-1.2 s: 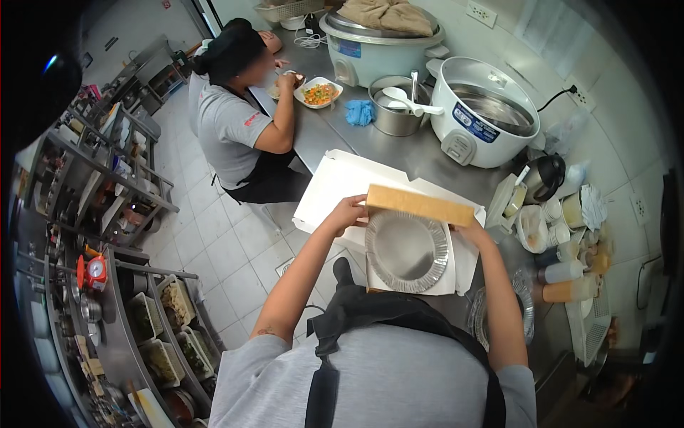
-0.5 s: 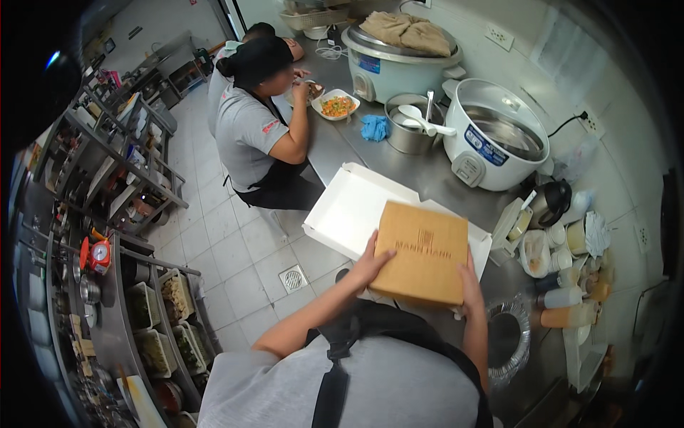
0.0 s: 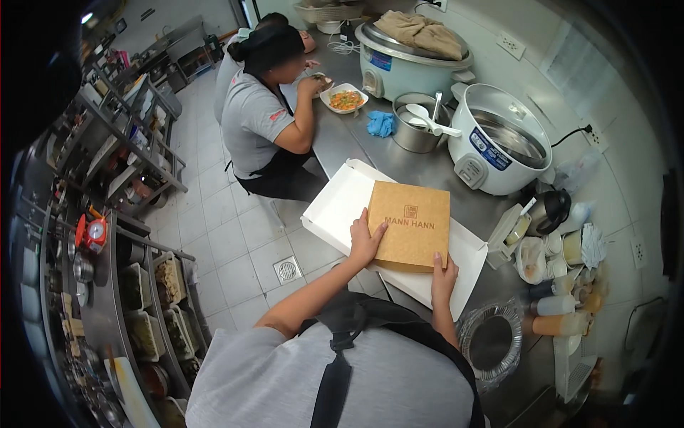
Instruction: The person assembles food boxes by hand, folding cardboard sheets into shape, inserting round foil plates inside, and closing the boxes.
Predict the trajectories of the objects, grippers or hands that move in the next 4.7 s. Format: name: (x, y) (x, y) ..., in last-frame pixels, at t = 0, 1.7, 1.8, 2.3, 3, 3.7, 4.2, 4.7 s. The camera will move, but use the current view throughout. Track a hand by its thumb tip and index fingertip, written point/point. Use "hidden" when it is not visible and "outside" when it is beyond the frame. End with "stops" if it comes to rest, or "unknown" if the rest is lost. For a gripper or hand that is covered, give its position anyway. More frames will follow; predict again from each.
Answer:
brown cardboard food box with white inside: (409, 225) (421, 215) (420, 213) (436, 217) (529, 401) (501, 403) stops
brown cardboard food box with white inside: (356, 212) (356, 212) (356, 212) (356, 212) (414, 235) (400, 231) (400, 233) (401, 237)
left hand: (384, 225)/(363, 209) (394, 223)/(375, 205) (394, 223)/(375, 204) (408, 235)/(391, 202) (399, 274)/(412, 272) (384, 305)/(405, 299) (395, 326)/(409, 319) (395, 316)/(407, 317)
right hand: (436, 256)/(447, 251) (449, 255)/(449, 240) (449, 252)/(449, 239) (473, 252)/(462, 248) (501, 427)/outside (483, 319)/(488, 310) (466, 276)/(478, 267) (464, 275)/(465, 272)

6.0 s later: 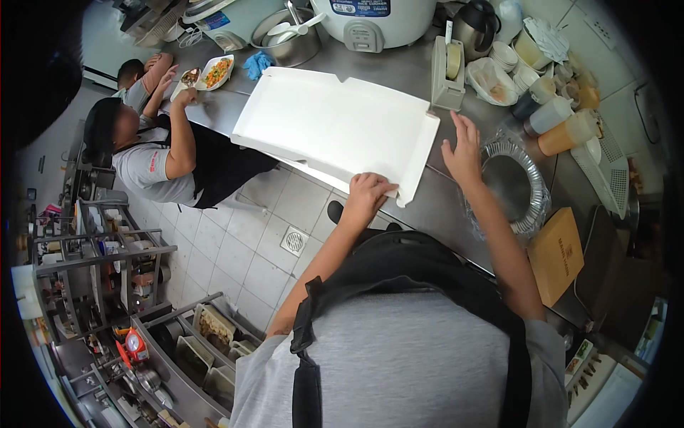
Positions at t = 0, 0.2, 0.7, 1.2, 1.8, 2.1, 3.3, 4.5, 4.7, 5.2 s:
brown cardboard food box with white inside: (338, 131) (332, 125) (328, 118) (324, 121) (322, 133) (326, 140) (347, 129) stops
left hand: (386, 198)/(394, 187) (384, 185)/(389, 179) (382, 175)/(384, 173) (384, 190)/(379, 182) (386, 214)/(384, 206) (386, 222)/(383, 214) (388, 203)/(391, 187) (396, 183)/(393, 184) (398, 183)/(393, 182) (407, 179)/(400, 179)
right hand: (441, 145)/(443, 122) (408, 202)/(405, 180) (401, 182)/(398, 176) (405, 177)/(416, 159) (406, 155)/(404, 135) (420, 152)/(425, 124) (418, 209)/(410, 185) (420, 199)/(415, 181) (421, 196)/(421, 185) (428, 185)/(428, 174)

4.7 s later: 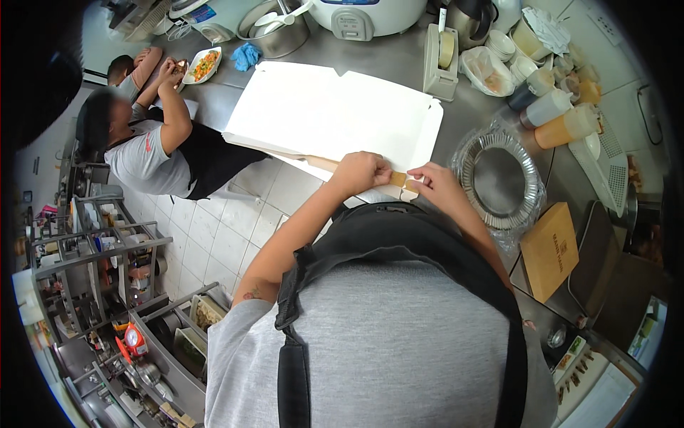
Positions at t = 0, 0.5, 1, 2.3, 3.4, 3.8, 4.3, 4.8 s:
brown cardboard food box with white inside: (336, 119) (338, 124) (334, 125) (330, 126) (327, 135) (340, 131) (244, 67) (311, 135)
left hand: (388, 174)/(383, 173) (397, 170)/(390, 171) (405, 178)/(396, 177) (417, 108)/(427, 97) (406, 109)/(406, 105) (348, 77)/(345, 70) (188, 82)/(189, 76) (372, 165)/(347, 127)
right hand: (411, 188)/(411, 176) (418, 177)/(418, 166) (411, 176)/(408, 164) (441, 113)/(440, 106) (421, 106)/(420, 102) (462, 96)/(467, 80) (420, 121)/(425, 93) (412, 152)/(401, 145)

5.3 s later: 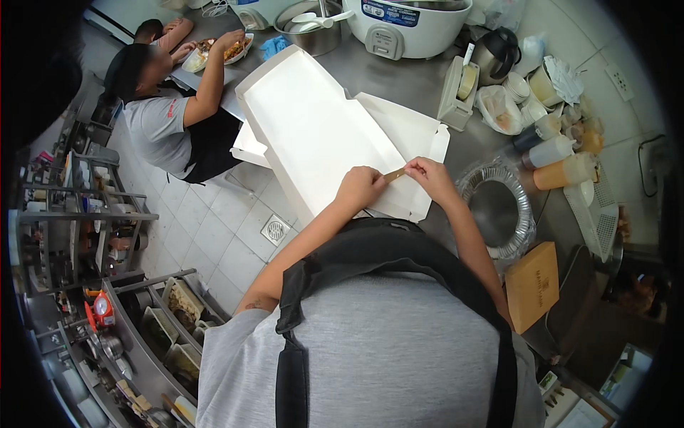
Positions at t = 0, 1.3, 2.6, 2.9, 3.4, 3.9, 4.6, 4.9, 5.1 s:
brown cardboard food box with white inside: (318, 137) (318, 136) (315, 134) (319, 126) (351, 121) (357, 116) stops
left hand: (384, 180)/(378, 180) (385, 181)/(376, 182) (322, 223)/(318, 218) (330, 215)/(328, 210) (354, 217)/(348, 214) (360, 208)/(354, 205) (363, 205)/(357, 205) (357, 209)/(352, 207) (309, 240)/(310, 236)
right hand: (409, 171)/(407, 167) (399, 175)/(403, 172) (335, 204)/(339, 205) (343, 199)/(348, 200) (366, 201)/(370, 202) (368, 195)/(370, 196) (381, 201)/(380, 198) (393, 202)/(391, 196) (474, 178)/(476, 176)

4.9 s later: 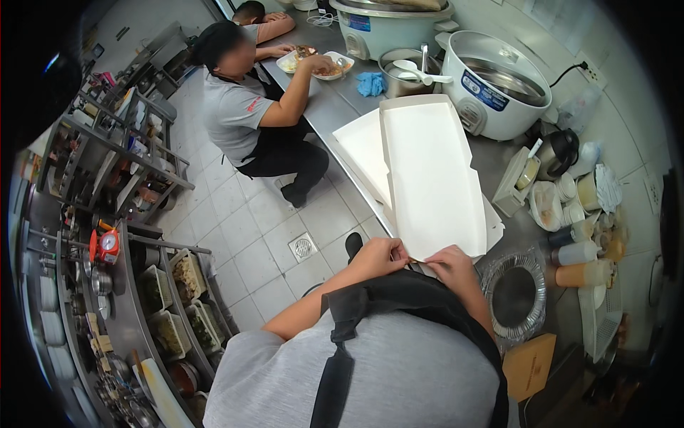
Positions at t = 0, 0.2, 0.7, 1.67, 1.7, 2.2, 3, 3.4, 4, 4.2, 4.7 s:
brown cardboard food box with white inside: (432, 178) (431, 176) (431, 176) (431, 176) (431, 176) (431, 176) (423, 172) (412, 183) (417, 192) (427, 193) (436, 190)
round foil plate: (514, 295) (514, 295) (511, 297) (521, 297) (526, 295) (437, 218) (426, 223) (407, 232) (413, 227) (420, 224) (427, 220)
left hand: (404, 259)/(400, 256) (358, 272)/(359, 269) (326, 322)/(325, 311) (386, 233)/(381, 229) (384, 230)/(379, 226) (374, 216)/(370, 214) (383, 157)/(376, 139) (370, 162)/(370, 145) (374, 178)/(374, 163) (386, 170)/(386, 160) (413, 176)/(403, 147)
right hand: (435, 262)/(435, 258) (507, 262)/(509, 260) (503, 286)/(511, 281) (547, 290)/(556, 288) (556, 289)/(561, 288) (473, 208)/(481, 209) (455, 212)/(474, 185) (461, 177)/(463, 175) (456, 197)/(457, 189) (456, 196)/(459, 186) (461, 193)/(470, 188)

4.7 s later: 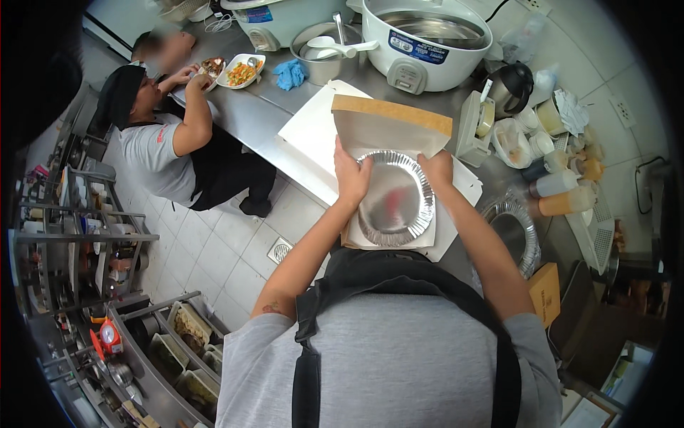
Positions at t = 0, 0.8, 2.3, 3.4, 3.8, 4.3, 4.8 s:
brown cardboard food box with white inside: (392, 166) (387, 162) (395, 164) (402, 168) (403, 168) (399, 165) (501, 170)
left hand: (364, 158)/(343, 132) (341, 164)/(335, 137) (369, 185)/(345, 173) (383, 192)/(350, 172) (383, 189)/(350, 172) (387, 197)/(362, 176) (435, 245)/(415, 154)
right hand: (418, 156)/(426, 147) (411, 167)/(427, 148) (445, 178)/(438, 174) (456, 185)/(445, 182) (455, 196)/(444, 181) (452, 193)/(449, 180) (514, 236)/(515, 217)

